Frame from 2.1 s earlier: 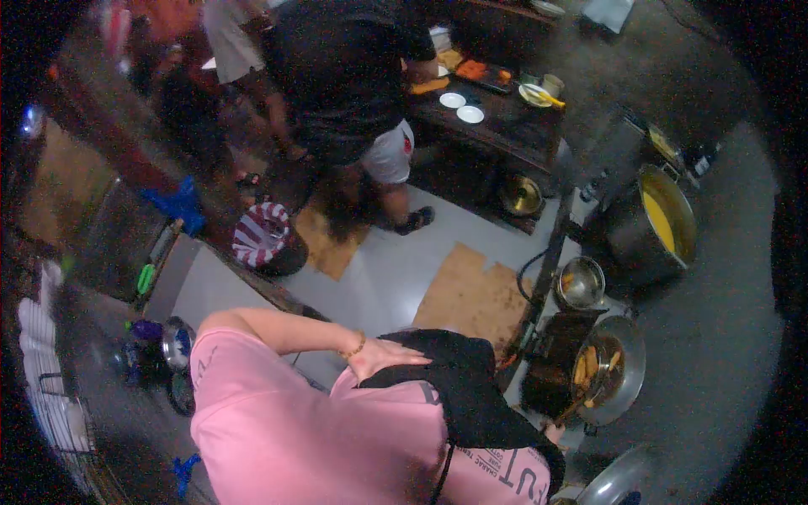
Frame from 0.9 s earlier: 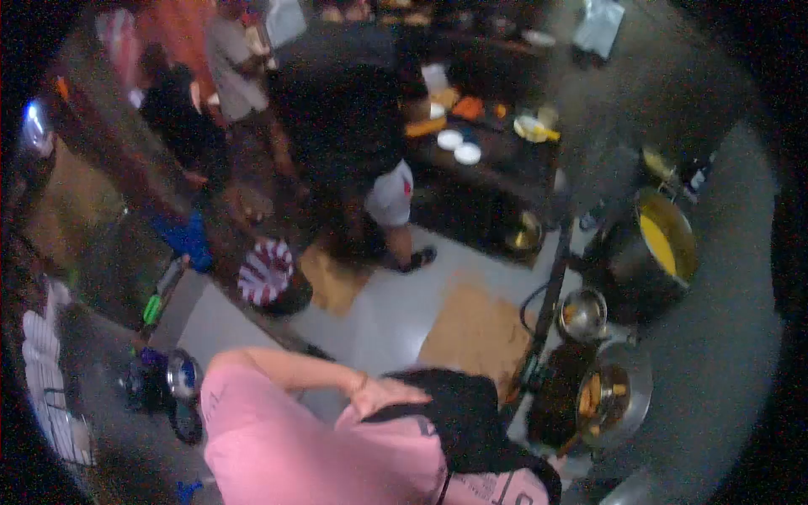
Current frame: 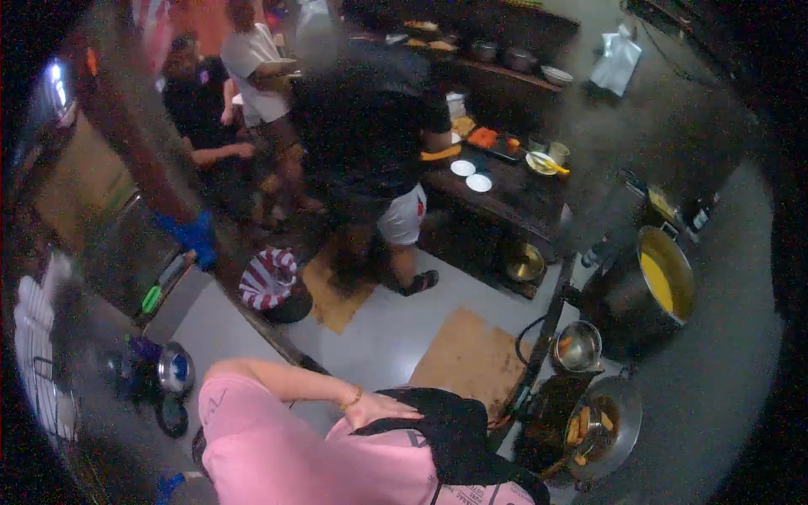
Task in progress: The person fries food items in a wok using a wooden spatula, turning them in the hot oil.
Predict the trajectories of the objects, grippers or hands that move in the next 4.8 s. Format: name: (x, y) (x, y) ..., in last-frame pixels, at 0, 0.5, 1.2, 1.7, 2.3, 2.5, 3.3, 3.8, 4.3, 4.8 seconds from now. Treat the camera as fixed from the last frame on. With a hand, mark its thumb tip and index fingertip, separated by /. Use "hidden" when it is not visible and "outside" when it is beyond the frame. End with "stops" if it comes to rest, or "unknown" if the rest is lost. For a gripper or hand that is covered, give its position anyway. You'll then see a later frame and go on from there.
wire skimmer with wooden handle: (571, 458) (566, 457) (590, 462) (603, 452) (590, 459) (584, 458) (576, 453) (583, 449) (588, 454) (588, 461)
left hand: (345, 438)/(418, 408) (355, 432)/(416, 407) (343, 437)/(411, 418) (370, 421)/(409, 409) (376, 424)/(413, 411) (375, 424)/(413, 412) (349, 411)/(407, 394) (332, 413)/(406, 395) unknown
right hand: (541, 462)/(548, 460) (542, 460)/(548, 458) (545, 494)/(550, 491) (571, 475)/(570, 475) (569, 472)/(568, 475) (555, 479)/(555, 481) (548, 479)/(542, 484) (571, 456)/(569, 462) (552, 481)/(554, 481) (557, 484)/(557, 484)

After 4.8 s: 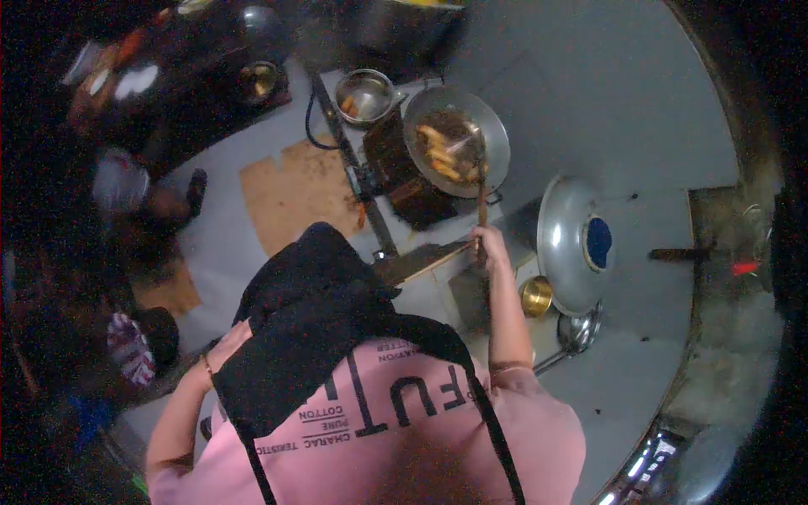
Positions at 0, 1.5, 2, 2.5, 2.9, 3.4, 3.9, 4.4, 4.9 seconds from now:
wire skimmer with wooden handle: (482, 187) (459, 176) (472, 139) (475, 161) (461, 165) (474, 145) (446, 169) stops
right hand: (475, 228)/(475, 228) (461, 224)/(464, 231) (463, 189)/(462, 192) (468, 190)/(465, 192) (460, 205)/(464, 210) (454, 171)/(465, 171) (409, 204)/(421, 207) (384, 182)/(392, 184) (369, 192)/(375, 195)

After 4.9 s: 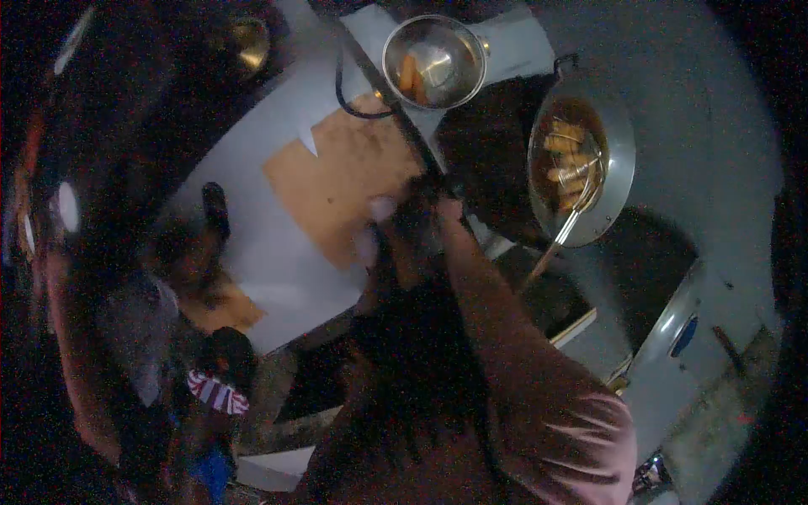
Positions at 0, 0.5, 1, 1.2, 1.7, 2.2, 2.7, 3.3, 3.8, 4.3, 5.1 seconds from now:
wire skimmer with wooden handle: (564, 231) (564, 231) (564, 231) (564, 231) (564, 231) (564, 231) (564, 231) (564, 231) (564, 231) (564, 231) (696, 363)
fried spring roll: (408, 73) (408, 73) (408, 73) (410, 43) (397, 52) (431, 39) stops
right hand: (433, 181)/(442, 183) (434, 193)/(440, 196) (417, 102)/(432, 107) (412, 57)/(422, 63) (404, 72)/(422, 69) (382, 212)/(389, 199) (473, 283)/(475, 280) (496, 347)/(492, 358) (548, 453)/(511, 439) (563, 286)/(575, 262) (647, 443)/(625, 429)

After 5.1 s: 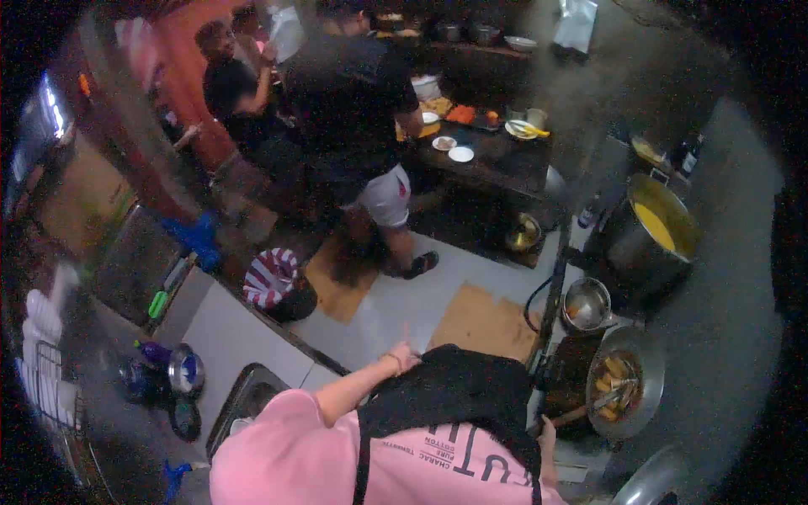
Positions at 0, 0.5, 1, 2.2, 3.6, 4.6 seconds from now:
wire skimmer with wooden handle: (592, 407) (619, 413) (625, 413) (627, 415) (640, 408) (619, 424)
left hand: (420, 356)/(419, 351) (448, 382)/(456, 378) (471, 380)/(475, 385) (457, 381)/(465, 378) (456, 397)/(460, 398) (464, 387)/(461, 392)
right hand: (559, 409)/(546, 409) (604, 410)/(605, 415) (609, 434)/(610, 440) (613, 432)/(611, 436) (613, 400)/(612, 407) (589, 454)/(590, 456)

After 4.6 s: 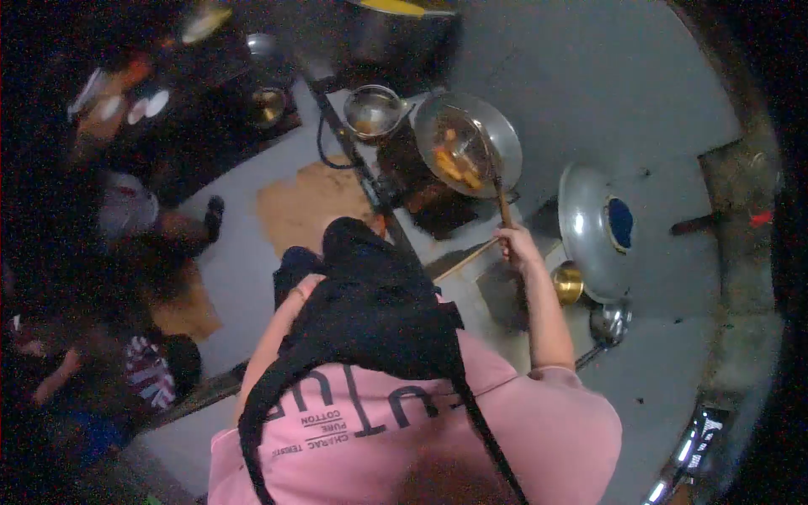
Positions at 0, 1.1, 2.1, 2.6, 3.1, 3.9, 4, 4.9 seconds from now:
wire skimmer with wooden handle: (496, 181) (497, 163) (492, 188) (484, 152) (474, 165) (478, 161) (489, 141) (487, 172)
left hand: (326, 280)/(330, 287) (337, 282)/(340, 282) (305, 290)/(309, 295) (306, 282)/(304, 288) (305, 279)/(299, 286) (312, 283)/(308, 291) (310, 283)/(308, 289) (278, 345)/(283, 321)
right hand: (496, 228)/(500, 228) (488, 191)/(491, 195) (485, 222)/(489, 226) (483, 175)/(481, 178) (478, 203)/(475, 205) (481, 191)/(483, 197) (480, 175)/(479, 182) (486, 218)/(491, 221)

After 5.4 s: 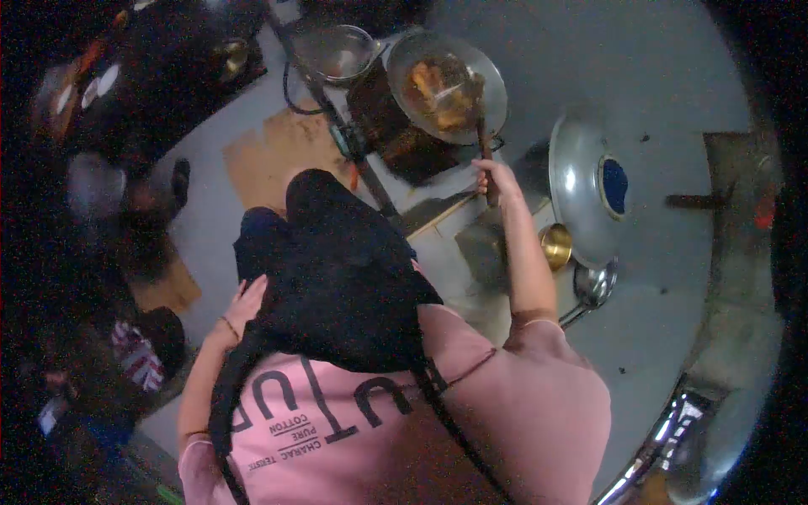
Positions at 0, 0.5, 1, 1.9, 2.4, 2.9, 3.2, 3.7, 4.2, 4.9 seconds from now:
wire skimmer with wooden handle: (481, 126) (477, 111) (458, 130) (491, 103) (464, 123) (465, 128) (502, 115) (472, 108) (488, 115) (474, 107)
left hand: (254, 300)/(259, 278) (258, 329)/(274, 283) (258, 329)/(273, 283) (264, 328)/(275, 285) (265, 322)/(274, 280) (261, 327)/(272, 281) (263, 325)/(274, 279) (275, 335)/(277, 275) (273, 319)/(282, 277) (245, 320)/(255, 288)
right hand: (475, 158)/(482, 164) (471, 137)/(472, 140) (453, 166)/(460, 166) (476, 122)/(477, 124) (460, 162)/(467, 162) (472, 175)/(478, 178) (488, 145)/(494, 152) (471, 139)/(474, 145) (484, 158)/(490, 159) (462, 125)/(464, 129)

